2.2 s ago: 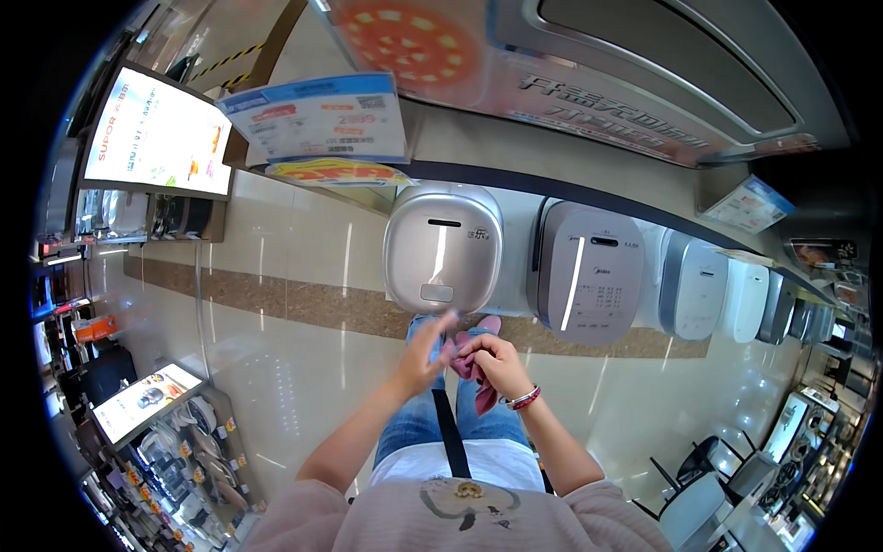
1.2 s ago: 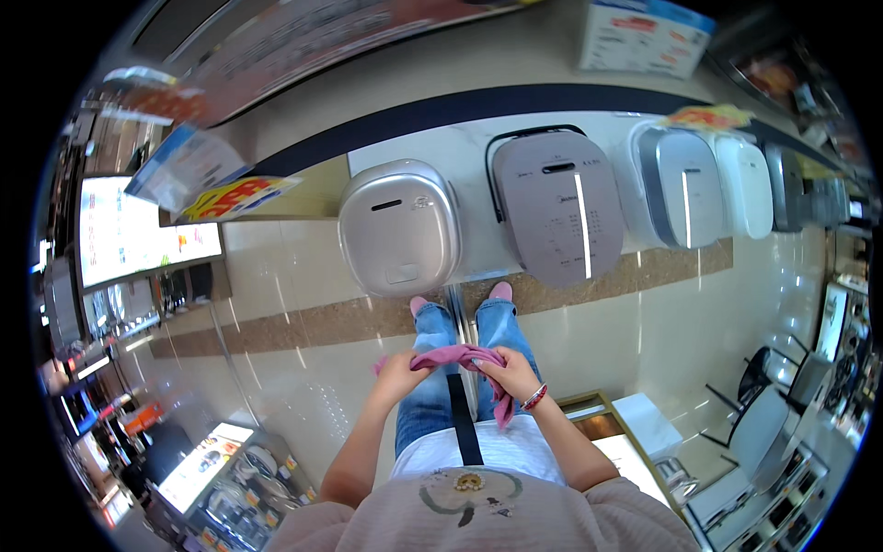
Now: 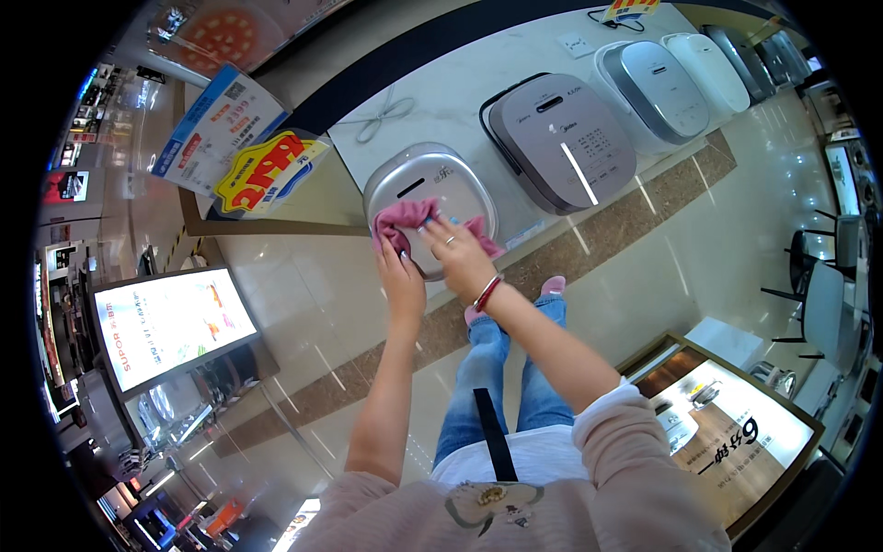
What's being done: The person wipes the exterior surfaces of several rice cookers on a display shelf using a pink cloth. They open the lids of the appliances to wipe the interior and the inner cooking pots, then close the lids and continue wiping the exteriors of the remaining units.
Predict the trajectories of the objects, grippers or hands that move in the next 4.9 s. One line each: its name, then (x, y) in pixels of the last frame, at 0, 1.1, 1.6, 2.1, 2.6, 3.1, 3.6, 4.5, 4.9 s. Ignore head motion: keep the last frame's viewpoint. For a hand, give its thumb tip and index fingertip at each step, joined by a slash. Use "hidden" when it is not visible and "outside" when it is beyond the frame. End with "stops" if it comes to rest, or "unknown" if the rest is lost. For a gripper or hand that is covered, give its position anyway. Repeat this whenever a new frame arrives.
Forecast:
pink cloth: (411, 218) (435, 297) (503, 354) (533, 349) (620, 295) (615, 179) (598, 154) (548, 106) (601, 150)
left hand: (406, 254)/(381, 232) (461, 316)/(460, 312) (473, 358)/(475, 360) (523, 331)/(516, 344) (596, 308)/(582, 315) (574, 206)/(567, 201) (590, 192)/(592, 162) (527, 147)/(498, 134) (600, 191)/(581, 169)
right hand: (443, 256)/(425, 233) (458, 310)/(443, 303) (519, 345)/(513, 345) (534, 330)/(532, 335) (644, 283)/(639, 284) (653, 188)/(652, 177) (609, 174)/(597, 148) (541, 141)/(527, 119) (612, 191)/(603, 166)

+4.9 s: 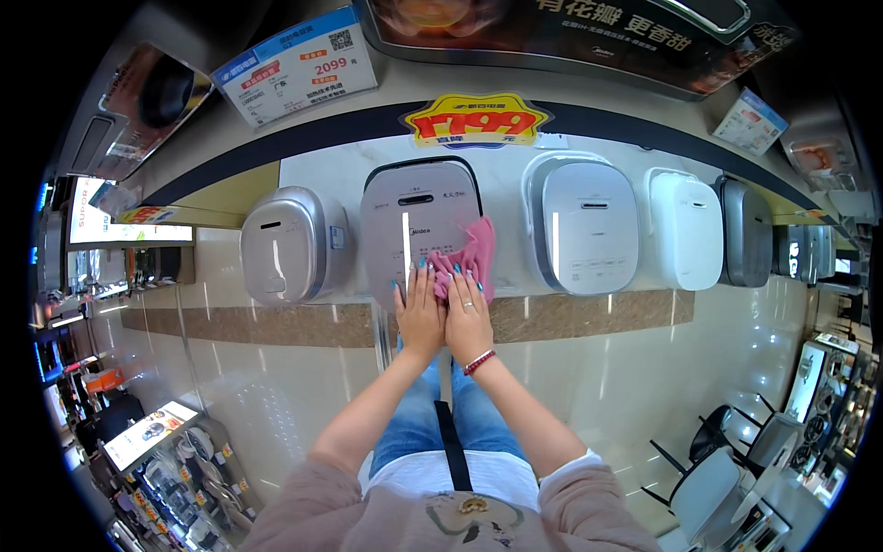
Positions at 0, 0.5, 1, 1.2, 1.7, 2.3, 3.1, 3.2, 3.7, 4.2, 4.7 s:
pink cloth: (465, 262) (479, 356) (449, 371) (464, 352) (471, 329) (462, 275) (466, 236) (469, 246) (471, 308) (427, 325) (392, 325)
left hand: (440, 300)/(431, 272) (475, 372)/(481, 359) (432, 351)/(439, 354) (438, 360)/(444, 360) (441, 346)/(437, 337) (435, 317)/(435, 299) (445, 279)/(449, 261) (447, 278)/(451, 259) (445, 317)/(457, 312) (398, 345)/(409, 339) (378, 350)/(388, 350)
right hand: (450, 307)/(453, 279) (473, 365)/(476, 346) (476, 365)/(470, 362) (492, 346)/(483, 340) (506, 317)/(498, 306) (453, 294)/(474, 266) (471, 243)/(477, 219) (471, 254)/(474, 233) (460, 303)/(449, 303) (421, 315)/(413, 308) (388, 330)/(384, 325)

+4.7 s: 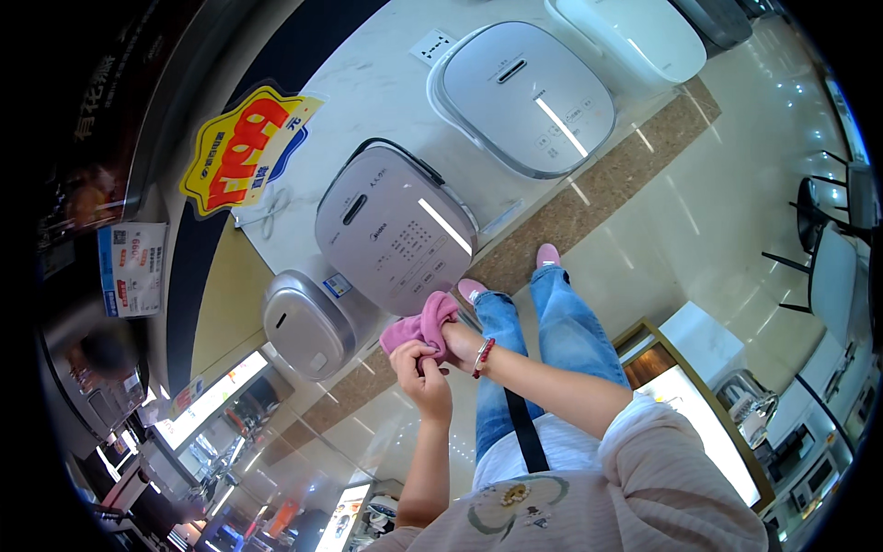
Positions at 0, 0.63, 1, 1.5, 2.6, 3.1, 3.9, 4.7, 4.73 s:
pink cloth: (425, 326) (454, 312) (457, 308) (463, 303) (369, 310) (374, 352) (478, 369) (535, 302) (535, 294)
left hand: (425, 357)/(432, 352) (455, 342)/(462, 336) (439, 330)/(399, 295) (439, 324)/(399, 286) (301, 312)/(268, 255) (319, 328)/(283, 272) (462, 328)/(411, 296) (520, 316)/(509, 272) (522, 310)/(510, 267)
right hand: (428, 330)/(420, 329) (447, 299)/(438, 288) (449, 290)/(441, 290) (451, 285)/(447, 290) (401, 339)/(390, 341) (417, 422)/(429, 420) (479, 416)/(487, 418) (541, 334)/(547, 326) (540, 327)/(544, 319)

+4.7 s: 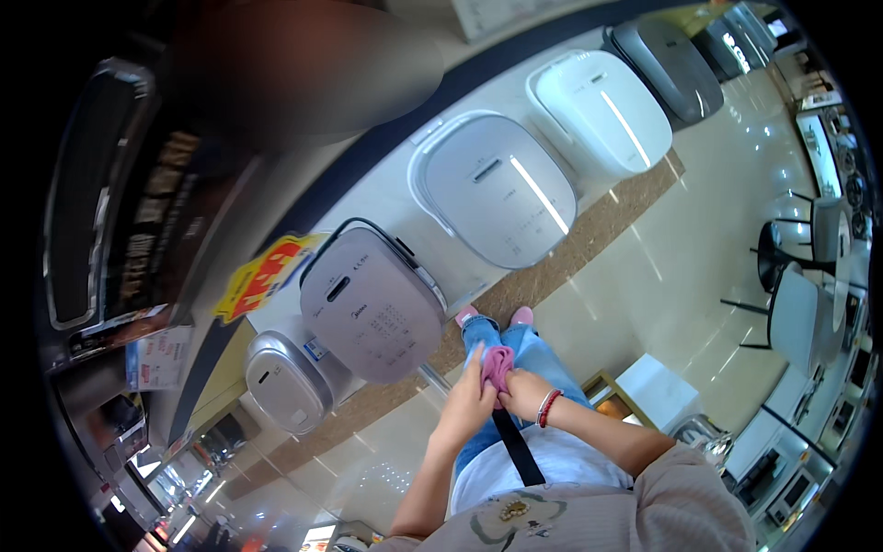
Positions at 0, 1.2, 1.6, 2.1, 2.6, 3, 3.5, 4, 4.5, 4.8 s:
pink cloth: (497, 367) (526, 213) (496, 139) (467, 136) (470, 176) (513, 217) (531, 177) (497, 155) (515, 140) (541, 156)
left hand: (485, 383)/(475, 346) (538, 246)/(524, 218) (496, 159)/(484, 137) (431, 158)/(424, 153) (465, 238)/(440, 229) (531, 263)/(502, 258) (563, 189)/(553, 166) (538, 145)/(530, 133) (551, 156)/(550, 127) (581, 190)/(575, 158)
right hand: (501, 394)/(505, 387) (549, 246)/(541, 211) (508, 160)/(503, 128) (444, 153)/(438, 140) (463, 223)/(438, 208) (524, 251)/(502, 233) (565, 183)/(548, 175) (534, 123)/(514, 141) (541, 106)/(526, 117) (561, 125)/(551, 143)

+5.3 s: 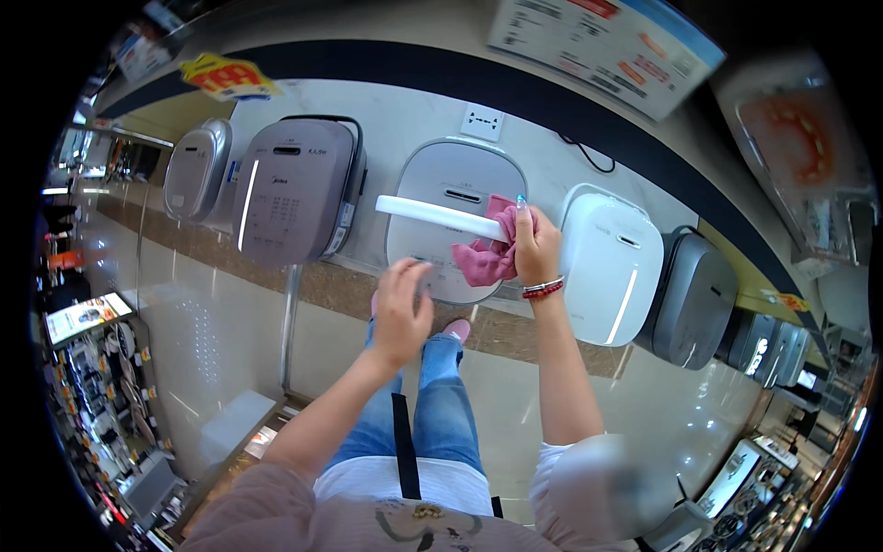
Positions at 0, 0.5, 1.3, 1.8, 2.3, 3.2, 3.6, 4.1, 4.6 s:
pink cloth: (493, 248) (465, 215) (434, 209) (421, 306) (491, 252) (495, 235) (496, 237) (494, 230) (493, 229)
light grey rice cooker with white handle: (454, 219) (421, 218) (444, 216) (447, 220) (457, 219) (469, 219) (462, 218) (455, 216) (449, 217)
left hand: (425, 293)/(428, 266) (367, 263)/(359, 232) (324, 280)/(326, 266) (335, 275)/(339, 262) (429, 217)/(421, 199) (422, 196)/(408, 211) (424, 188)/(410, 203) stops
right hand: (521, 207)/(511, 222) (386, 182)/(402, 191) (378, 214)/(385, 201) (351, 277)/(351, 278) (522, 243)/(507, 224) (508, 232)/(514, 221) (535, 221)/(521, 215) (538, 219)/(521, 210) (527, 226)/(520, 223)

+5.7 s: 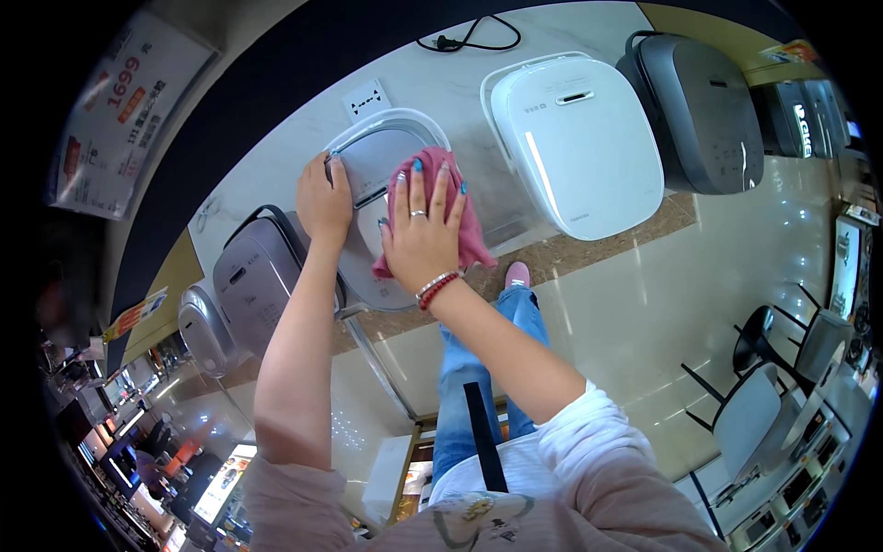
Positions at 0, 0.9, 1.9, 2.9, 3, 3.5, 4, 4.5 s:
pink cloth: (433, 211) (423, 201) (392, 265) (401, 309) (395, 321) (426, 354) (399, 364) (415, 321)
left hand: (333, 162)/(323, 155) (327, 165)/(326, 156) (320, 162)/(317, 157) (307, 187)/(307, 173) (322, 237)/(330, 220) (378, 355)/(386, 357) (347, 333)/(348, 346) (362, 290)/(373, 303)
right hand: (386, 228)/(405, 182) (387, 205)/(377, 165) (360, 312)/(345, 282) (382, 347)/(370, 318) (385, 355)/(371, 329) (448, 354)/(446, 326) (451, 345)/(447, 322) (437, 359)/(438, 346)

